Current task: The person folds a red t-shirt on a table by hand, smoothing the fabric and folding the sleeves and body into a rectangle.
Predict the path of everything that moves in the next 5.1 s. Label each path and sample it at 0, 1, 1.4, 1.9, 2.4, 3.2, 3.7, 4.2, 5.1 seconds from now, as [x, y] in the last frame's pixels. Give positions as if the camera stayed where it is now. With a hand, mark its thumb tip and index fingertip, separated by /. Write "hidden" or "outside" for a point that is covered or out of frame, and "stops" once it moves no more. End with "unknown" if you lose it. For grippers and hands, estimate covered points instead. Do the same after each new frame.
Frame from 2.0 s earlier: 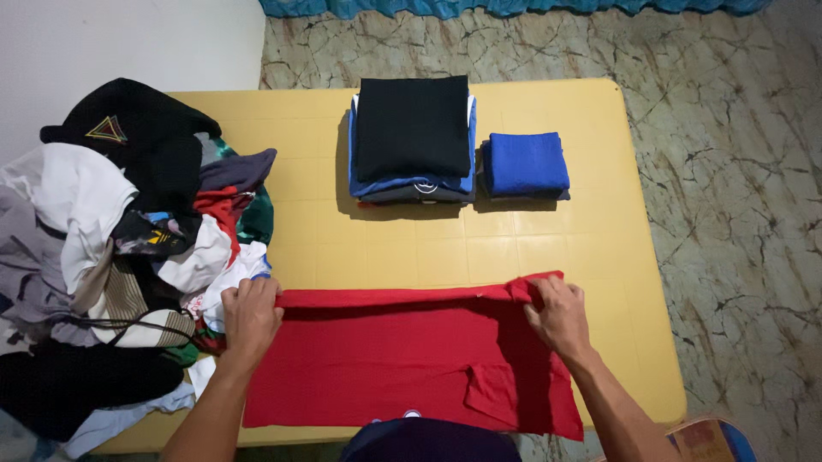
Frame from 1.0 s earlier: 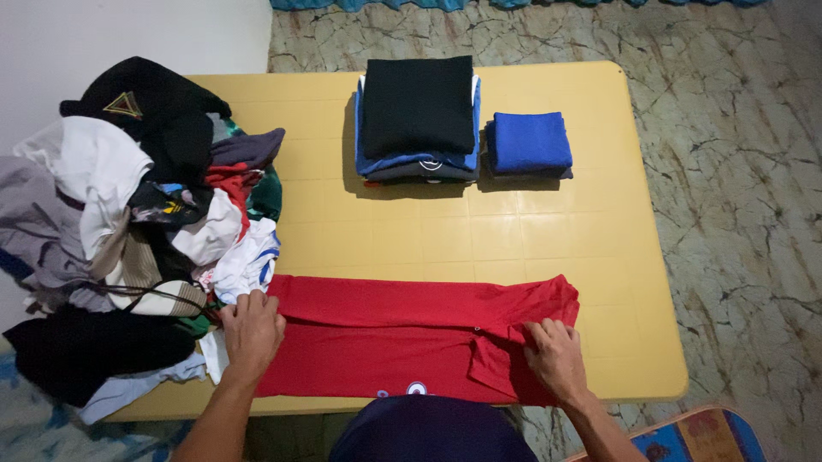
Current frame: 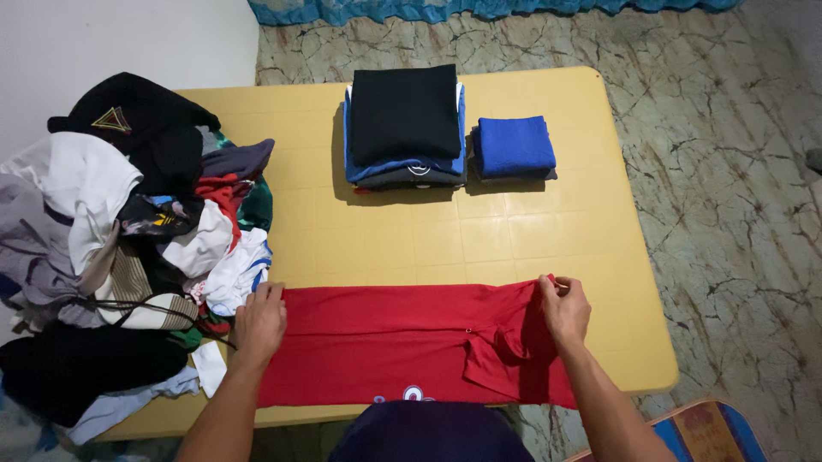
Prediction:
left hand: [283, 306]/[280, 286] [271, 307]/[260, 292] [296, 332]/[292, 309] [292, 324]/[288, 315] [291, 337]/[285, 327] [302, 330]/[296, 302] [294, 332]/[282, 299] [292, 332]/[279, 300] [281, 337]/[263, 321]
right hand: [544, 276]/[558, 279] [564, 281]/[564, 274] [526, 325]/[543, 309] [535, 346]/[537, 332] [532, 369]/[537, 352] [555, 310]/[567, 306] [570, 310]/[570, 308] [570, 287]/[575, 295] [521, 317]/[535, 293]

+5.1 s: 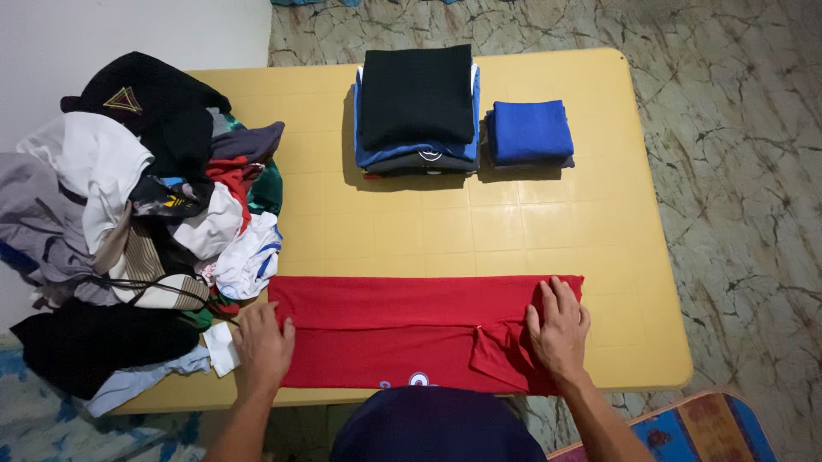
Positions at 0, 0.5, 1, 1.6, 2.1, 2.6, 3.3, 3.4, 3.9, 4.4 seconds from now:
left hand: [290, 320]/[273, 304] [271, 332]/[259, 327] [311, 330]/[298, 312] [312, 333]/[299, 315] [311, 332]/[298, 312] [317, 332]/[303, 312] [488, 346]/[497, 323] [501, 352]/[515, 325] [511, 366]/[517, 345] [508, 361]/[510, 354]
right hand: [531, 309]/[546, 284] [532, 313]/[547, 288] [520, 331]/[535, 305] [553, 319]/[570, 291] [536, 335]/[550, 307] [532, 340]/[545, 310] [549, 375]/[555, 341] [554, 370]/[556, 346] [563, 359]/[561, 348] [574, 374]/[570, 363]

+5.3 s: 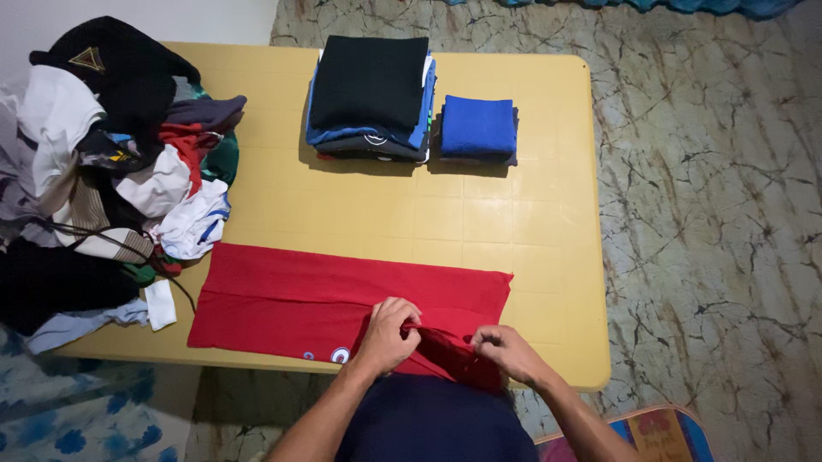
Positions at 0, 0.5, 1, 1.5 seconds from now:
left hand: [413, 332]/[413, 324] [420, 291]/[413, 277] [420, 289]/[411, 270] [414, 289]/[405, 270]
right hand: [482, 347]/[477, 351] [478, 295]/[479, 293] [487, 289]/[489, 284] [485, 294]/[493, 277]

